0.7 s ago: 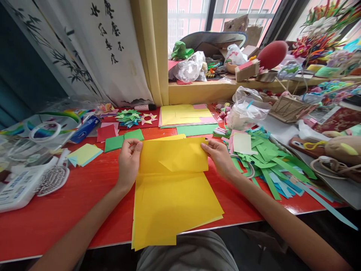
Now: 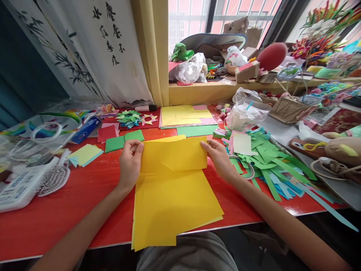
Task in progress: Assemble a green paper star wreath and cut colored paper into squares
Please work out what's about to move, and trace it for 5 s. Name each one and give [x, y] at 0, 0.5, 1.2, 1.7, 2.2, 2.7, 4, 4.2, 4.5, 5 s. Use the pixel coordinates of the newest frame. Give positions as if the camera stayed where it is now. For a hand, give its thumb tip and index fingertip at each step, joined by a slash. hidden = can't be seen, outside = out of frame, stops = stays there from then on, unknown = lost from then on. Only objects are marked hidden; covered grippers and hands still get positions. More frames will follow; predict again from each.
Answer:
yellow rectangular paper strip: [173, 155] [173, 155] [177, 154] [176, 156] [175, 156] [176, 156] [177, 156] [178, 157] [182, 172] [173, 216]
left hand: [143, 144]/[141, 145] [141, 144]/[138, 145] [149, 147]/[143, 140] [150, 148]/[146, 141] [149, 147]/[146, 143] [149, 147]/[146, 143] [149, 148]/[146, 146] [151, 149]/[148, 146] [158, 168]/[161, 163] [176, 170]/[176, 174]
right hand: [203, 142]/[199, 143] [201, 145]/[199, 149] [204, 143]/[200, 143] [203, 144]/[201, 145] [203, 144]/[203, 147] [203, 144]/[205, 149] [207, 142]/[206, 148] [208, 142]/[206, 147] [201, 145]/[201, 149] [177, 174]/[189, 175]

